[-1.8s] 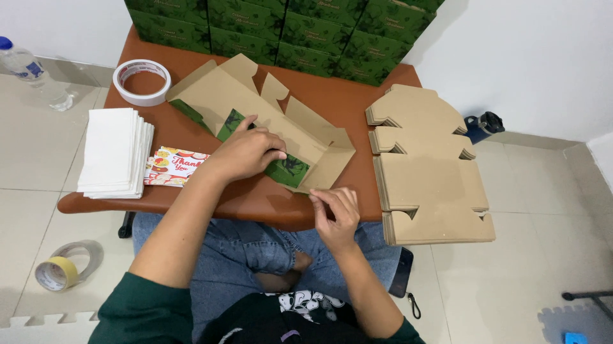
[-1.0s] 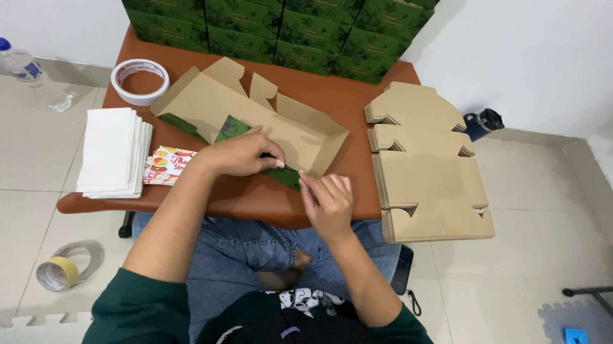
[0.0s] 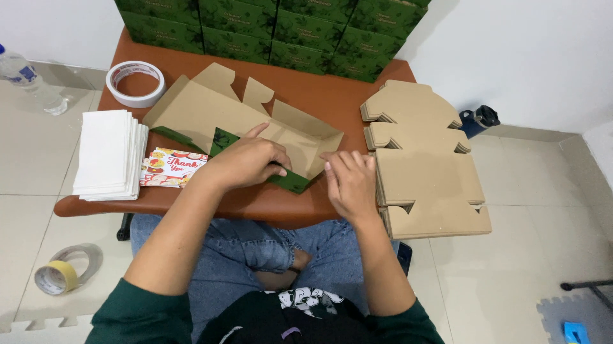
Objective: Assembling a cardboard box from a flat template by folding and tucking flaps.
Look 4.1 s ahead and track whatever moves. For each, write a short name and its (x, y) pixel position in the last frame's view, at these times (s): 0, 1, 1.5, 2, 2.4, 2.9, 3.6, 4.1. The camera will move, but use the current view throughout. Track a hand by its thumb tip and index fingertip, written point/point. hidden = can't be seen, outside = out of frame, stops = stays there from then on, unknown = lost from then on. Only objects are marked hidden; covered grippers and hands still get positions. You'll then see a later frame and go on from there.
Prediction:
green and kraft cardboard box: (245, 127) (294, 143) (283, 152) (284, 149) (284, 147) (287, 144) stops
left hand: (282, 173)/(287, 172) (240, 144)/(251, 131) (274, 225)/(278, 222) (280, 210)/(278, 208) (280, 200)/(278, 198) (288, 189)/(287, 185) stops
right hand: (328, 160)/(321, 156) (330, 214)/(329, 212) (319, 213)/(310, 196) (302, 184)/(298, 189) (312, 181)/(296, 184) (321, 175)/(300, 178) (324, 163)/(316, 165) (314, 166)/(307, 169)

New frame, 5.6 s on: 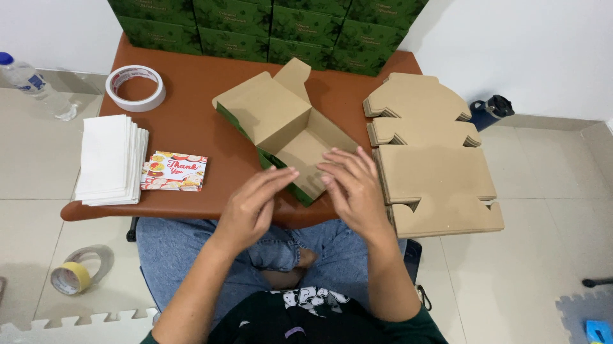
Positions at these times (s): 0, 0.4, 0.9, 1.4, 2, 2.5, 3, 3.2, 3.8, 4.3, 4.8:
green and kraft cardboard box: (290, 137) (292, 141) (286, 140) (287, 140) (288, 139) (288, 138) (290, 137) (292, 139) (293, 142) (294, 146) (300, 146)
left hand: (271, 188)/(297, 175) (250, 154)/(257, 153) (243, 155)/(246, 154) (268, 162)/(267, 162) (263, 161)/(263, 163) (271, 161)/(276, 162) (269, 160)/(277, 169) (278, 163)/(286, 170) (303, 203)/(298, 191) (275, 188)/(273, 185) (275, 194)/(272, 177)
right hand: (324, 175)/(316, 169) (307, 186)/(303, 184) (312, 182)/(310, 182) (304, 182)/(301, 181) (301, 184)/(298, 181) (298, 183)/(297, 181) (298, 182)/(297, 182) (293, 184)/(292, 184) (319, 190)/(318, 186) (330, 185)/(329, 183) (326, 194)/(329, 186)

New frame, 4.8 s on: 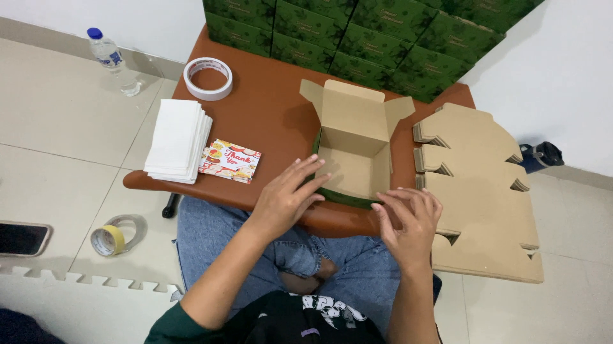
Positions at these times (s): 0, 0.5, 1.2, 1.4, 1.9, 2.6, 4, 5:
green and kraft cardboard box: (354, 153) (358, 147) (358, 147) (358, 147) (358, 147) (358, 147) (358, 147) (362, 170)
thank-you card: (232, 161) (233, 157) (248, 160) (301, 160) (361, 158) (346, 167) (346, 166) hidden
left hand: (326, 194)/(327, 177) (237, 188)/(235, 171) (224, 155)/(219, 140) (278, 153)/(278, 144) (340, 155)/(335, 153) (325, 155)/(326, 147) (346, 70)/(342, 82) (326, 189)/(343, 153)
right hand: (373, 204)/(378, 197) (253, 167)/(264, 146) (268, 164)/(274, 143) (323, 162)/(339, 148) (378, 164)/(384, 153) (362, 159)/(362, 160) (417, 92)/(414, 87) (382, 206)/(395, 175)

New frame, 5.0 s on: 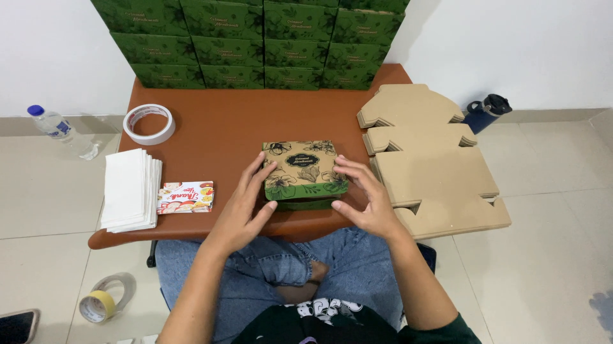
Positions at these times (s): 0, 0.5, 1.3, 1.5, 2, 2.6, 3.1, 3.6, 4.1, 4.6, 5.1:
green and kraft cardboard box: (303, 174) (301, 172) (302, 175) (302, 175) (303, 175) (365, 130) (440, 76) (420, 46) (404, 59) (407, 59) (405, 69)
left hand: (271, 203)/(277, 164) (277, 195)/(281, 171) (277, 199)/(283, 178) (277, 200)/(286, 181) (277, 208)/(260, 178) (334, 171)/(322, 137) (411, 97)/(410, 80) (390, 69)/(396, 46) (381, 75)/(387, 64) (382, 82)/(390, 65) (363, 135)/(359, 120)
right hand: (331, 202)/(333, 170) (330, 188)/(328, 177) (331, 197)/(332, 188) (333, 196)/(331, 188) (324, 208)/(340, 177) (405, 155)/(407, 136) (473, 89)/(471, 82) (443, 61)/(443, 53) (424, 69)/(425, 62) (428, 68)/(423, 67) (403, 113)/(403, 93)

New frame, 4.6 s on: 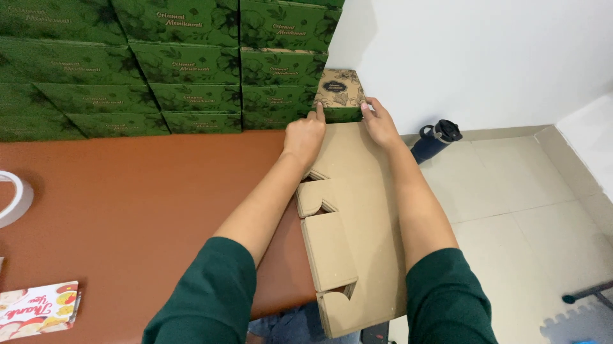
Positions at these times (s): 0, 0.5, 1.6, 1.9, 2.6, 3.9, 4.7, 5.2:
flat cardboard box template: (358, 210) (358, 210) (358, 210) (358, 210) (355, 224) (307, 277) (182, 268) (194, 230)
left hand: (311, 122)/(319, 102) (283, 193)/(279, 174) (342, 334)/(350, 307) (334, 326)/(349, 290) (343, 315)/(337, 304) outside outside (127, 310)/(126, 285)
right hand: (363, 104)/(360, 101) (324, 172)/(324, 146) (410, 321)/(407, 306) (407, 318)/(405, 295) (394, 319)/(397, 293) outside outside (226, 294)/(224, 271)

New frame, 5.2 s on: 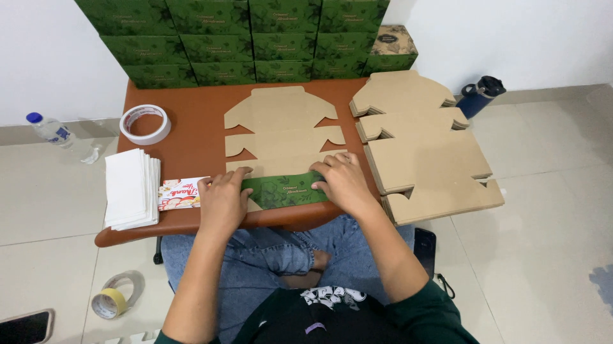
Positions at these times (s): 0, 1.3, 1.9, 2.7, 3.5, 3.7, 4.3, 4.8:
flat cardboard box template: (284, 148) (292, 146) (295, 167) (286, 149) (291, 149) (286, 150) (288, 152) (286, 119)
left hand: (249, 192)/(249, 172) (243, 192)/(255, 171) (228, 244)/(252, 214) (236, 157)/(241, 132) (272, 161)/(253, 142) (267, 158)/(246, 136) (258, 159)/(237, 120) (237, 128)/(238, 119)
right hand: (316, 188)/(314, 171) (307, 201)/(313, 170) (363, 216)/(341, 197) (334, 154)/(334, 130) (275, 160)/(278, 136) (317, 141)/(327, 124) (324, 145)/(330, 128) (345, 118)/(330, 113)

